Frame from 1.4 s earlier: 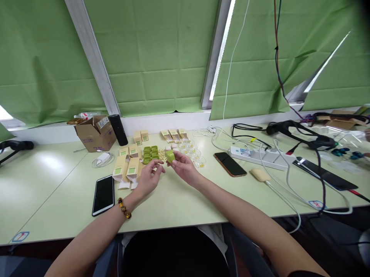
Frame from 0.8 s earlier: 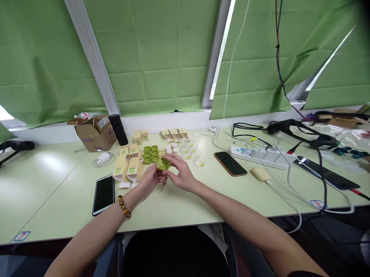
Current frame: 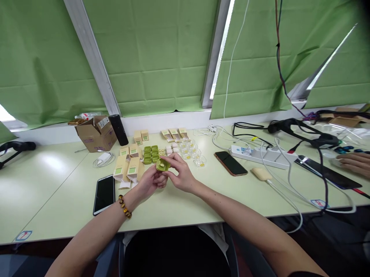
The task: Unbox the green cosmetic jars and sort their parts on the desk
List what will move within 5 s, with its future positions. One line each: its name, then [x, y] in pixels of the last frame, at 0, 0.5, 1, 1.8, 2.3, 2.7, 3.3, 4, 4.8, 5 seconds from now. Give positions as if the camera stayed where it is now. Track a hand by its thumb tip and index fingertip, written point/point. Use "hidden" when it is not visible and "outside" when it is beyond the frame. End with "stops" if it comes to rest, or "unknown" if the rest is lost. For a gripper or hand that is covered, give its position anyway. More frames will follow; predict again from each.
green square jar shell: [162, 165] [164, 165] [164, 169] [158, 160] [149, 152] [147, 151] [150, 153] [160, 159] [159, 164] [156, 162]
small yellowish insert: hidden hidden hidden [174, 164] [172, 155] [164, 160] stops
left hand: [163, 165]/[161, 176] [158, 163]/[164, 165] [163, 167]/[170, 167] [155, 160]/[158, 155] [147, 154]/[146, 146] [147, 155]/[144, 145] [147, 156]/[151, 148] [159, 165]/[158, 154] [162, 168]/[160, 159] [159, 166]/[159, 158]
right hand: [165, 170]/[159, 157] [166, 170]/[164, 161] [167, 168]/[164, 169] [175, 163]/[175, 163] [172, 155]/[172, 156] [167, 160]/[166, 164] [173, 162]/[172, 164] [172, 173]/[170, 171] [171, 177]/[168, 175] [171, 177]/[168, 175]

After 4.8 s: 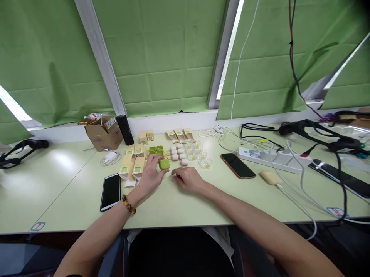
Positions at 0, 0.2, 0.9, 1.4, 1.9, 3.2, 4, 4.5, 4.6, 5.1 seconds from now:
left hand: [167, 168]/[165, 159] [164, 166]/[164, 158] [157, 172]/[156, 173] [156, 171]/[158, 176] [154, 171]/[158, 174] [137, 138]/[138, 138] [148, 140]/[147, 133] [150, 140]/[150, 133] [150, 140]/[151, 133] [153, 134]/[154, 127]
right hand: [176, 177]/[172, 175] [176, 177]/[172, 176] [176, 178]/[173, 177] [175, 178]/[173, 179] [175, 178]/[174, 179] [174, 179]/[174, 181] [174, 180]/[173, 182] [172, 181]/[172, 182] [172, 182]/[172, 183] [174, 178]/[174, 179]

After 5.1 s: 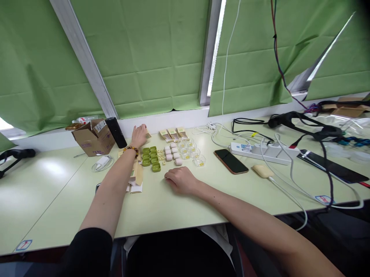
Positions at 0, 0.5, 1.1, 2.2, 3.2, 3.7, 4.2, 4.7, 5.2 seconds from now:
beige carton with green label: [147, 135] [167, 173] [166, 169] [162, 165] [163, 167] [165, 165] [162, 163] [161, 166] [146, 158]
green jar with white inner pot: hidden hidden hidden hidden hidden hidden [161, 164] [167, 166] [172, 167]
left hand: [145, 136]/[146, 128] [164, 161]/[160, 155] [160, 165]/[169, 163] [161, 175]/[159, 163] [161, 175]/[162, 161] [160, 174]/[164, 158] [157, 171]/[158, 154] [155, 173]/[168, 160] [150, 162]/[145, 146]
right hand: [169, 179]/[169, 180] [171, 167]/[170, 155] [172, 165]/[172, 156] [170, 171]/[171, 156] [178, 159]/[177, 150] [181, 161]/[173, 156] [173, 168]/[168, 168] [170, 166]/[173, 169] [173, 163]/[177, 164]

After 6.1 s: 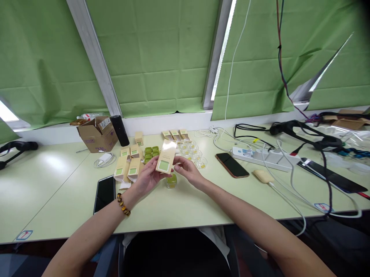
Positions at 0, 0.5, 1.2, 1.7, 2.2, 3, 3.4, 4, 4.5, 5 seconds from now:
left hand: [157, 161]/[164, 156] [163, 166]/[163, 154] [165, 171]/[163, 154] [165, 171]/[163, 154] [167, 175]/[164, 155] [165, 170]/[170, 159] [172, 175]/[167, 158] [168, 172]/[169, 163] [164, 165]/[165, 163] [162, 162]/[162, 161]
right hand: [174, 166]/[170, 161] [177, 162]/[173, 159] [173, 164]/[171, 158] [171, 166]/[170, 158] [171, 166]/[169, 159] [174, 162]/[170, 160] [174, 162]/[170, 160] [175, 161]/[175, 156] [173, 165]/[173, 161] [170, 169]/[179, 173]

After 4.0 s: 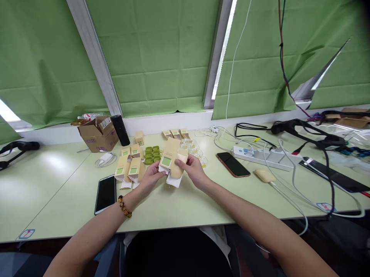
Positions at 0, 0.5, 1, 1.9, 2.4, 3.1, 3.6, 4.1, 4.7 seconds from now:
beige carton with green label: [173, 160] [171, 159] [167, 156] [159, 156] [152, 126] [159, 137] stops
left hand: [169, 171]/[170, 162] [165, 164]/[166, 162] [162, 162]/[163, 160] [151, 165]/[151, 165] [149, 129]/[147, 133] [160, 134]/[156, 135] [164, 139]/[161, 135] [163, 137]/[160, 132] [162, 166]/[168, 167]
right hand: [176, 160]/[175, 156] [174, 165]/[173, 160] [170, 168]/[180, 173] [169, 173]/[169, 172] [171, 171]/[170, 170] [171, 172]/[169, 171] [171, 173]/[169, 172] [174, 168]/[172, 166] [173, 190]/[173, 178]

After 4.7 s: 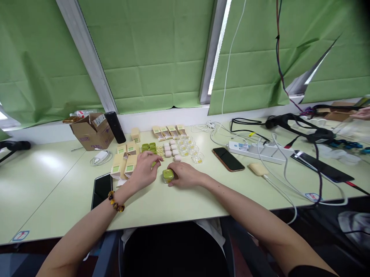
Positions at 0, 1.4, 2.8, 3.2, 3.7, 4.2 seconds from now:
green jar with white inner pot: [168, 175] [160, 169] [160, 174] stops
clear plastic jar cover: [168, 181] [164, 173] [172, 152] [178, 150] [180, 156] [183, 152]
left hand: [158, 163]/[164, 164] [159, 164]/[156, 167] [162, 166]/[157, 170] stops
right hand: [169, 186]/[169, 175] [163, 179]/[163, 164] [175, 157]/[177, 155] [177, 153]/[177, 152] [191, 146]/[177, 157] [186, 155]/[178, 147]

